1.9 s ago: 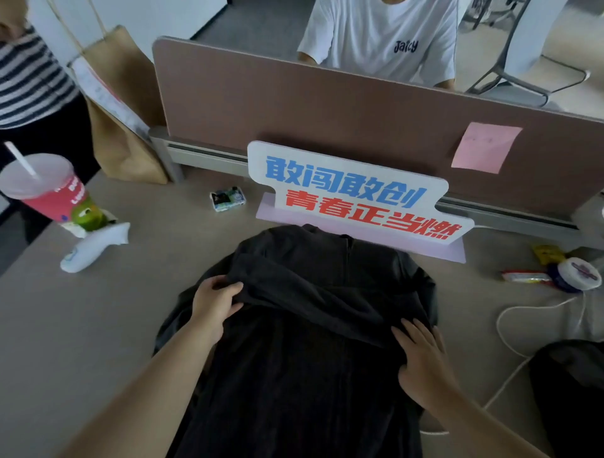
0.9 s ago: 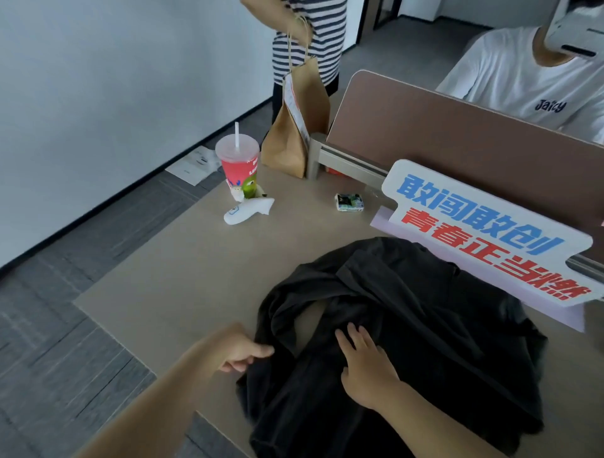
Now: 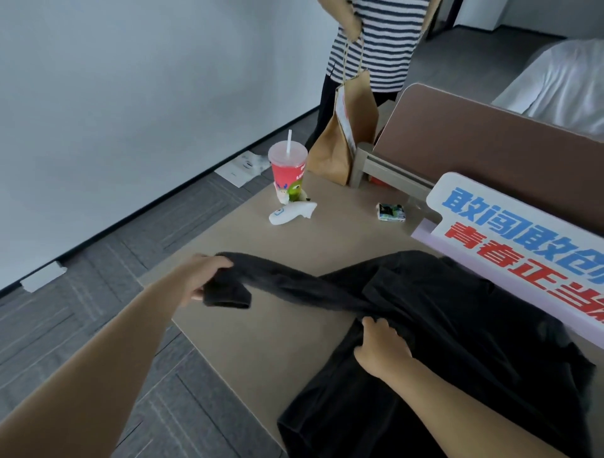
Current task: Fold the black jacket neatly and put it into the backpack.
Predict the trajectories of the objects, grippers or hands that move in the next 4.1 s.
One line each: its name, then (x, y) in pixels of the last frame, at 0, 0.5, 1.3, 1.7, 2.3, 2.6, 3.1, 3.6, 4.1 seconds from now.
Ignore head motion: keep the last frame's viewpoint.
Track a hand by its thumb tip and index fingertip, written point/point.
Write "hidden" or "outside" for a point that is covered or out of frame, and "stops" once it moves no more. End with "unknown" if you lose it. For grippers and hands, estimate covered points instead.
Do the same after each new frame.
black jacket: (444, 364) (448, 373) (457, 380) (446, 388) (442, 424) (452, 442) outside (471, 401) (465, 393)
left hand: (237, 265)/(231, 272) (429, 196)/(454, 216) (393, 303)/(395, 298) (371, 324)/(352, 320) (326, 421)/(309, 414) (299, 440)/(291, 444) (315, 438)/(321, 451) (344, 401)/(335, 386) (330, 374)/(324, 372)
right hand: (353, 343)/(361, 311) (521, 306)/(509, 293) outside outside outside outside outside outside outside

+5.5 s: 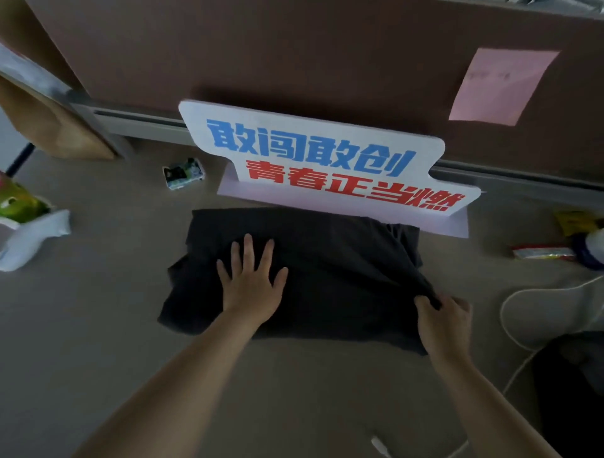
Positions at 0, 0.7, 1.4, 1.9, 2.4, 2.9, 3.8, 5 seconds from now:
black jacket: (302, 279) (217, 278) (238, 277) (312, 354) outside hidden hidden outside
black backpack: (573, 397) (573, 397) (573, 397) (573, 397) (573, 397) (573, 397) (565, 406) outside
left hand: (284, 266)/(268, 238) (133, 255)/(185, 262) (196, 275)/(185, 278) (258, 337)/(288, 329) outside unknown
right hand: (421, 297)/(421, 312) (184, 295)/(209, 252) (259, 253)/(278, 262) (363, 335)/(350, 333) outside unknown

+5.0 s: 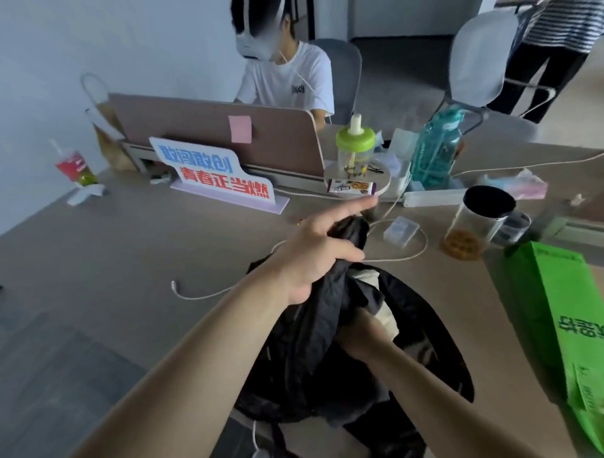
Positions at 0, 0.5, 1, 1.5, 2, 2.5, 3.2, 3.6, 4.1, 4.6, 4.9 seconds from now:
black backpack: (326, 340) (311, 320) (319, 341) (291, 334) stops
left hand: (364, 258)/(383, 199) (388, 309)/(414, 262) (388, 368)/(404, 350) (241, 301)/(255, 280) unknown

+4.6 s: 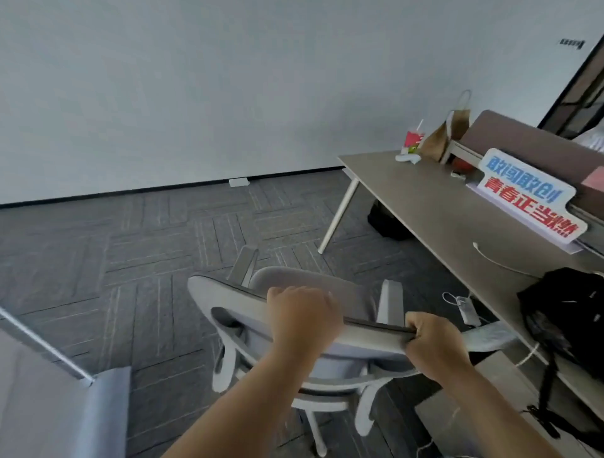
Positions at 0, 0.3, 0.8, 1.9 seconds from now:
gray mesh office chair: (316, 340) (346, 312) (405, 246) (384, 198)
left hand: (328, 289)/(318, 316) (326, 241)/(315, 264) (386, 200)/(378, 213) (393, 157)/(382, 166)
right hand: (419, 343)/(417, 344) (455, 327)/(453, 325) (487, 269)/(490, 264) (445, 218)/(446, 213)

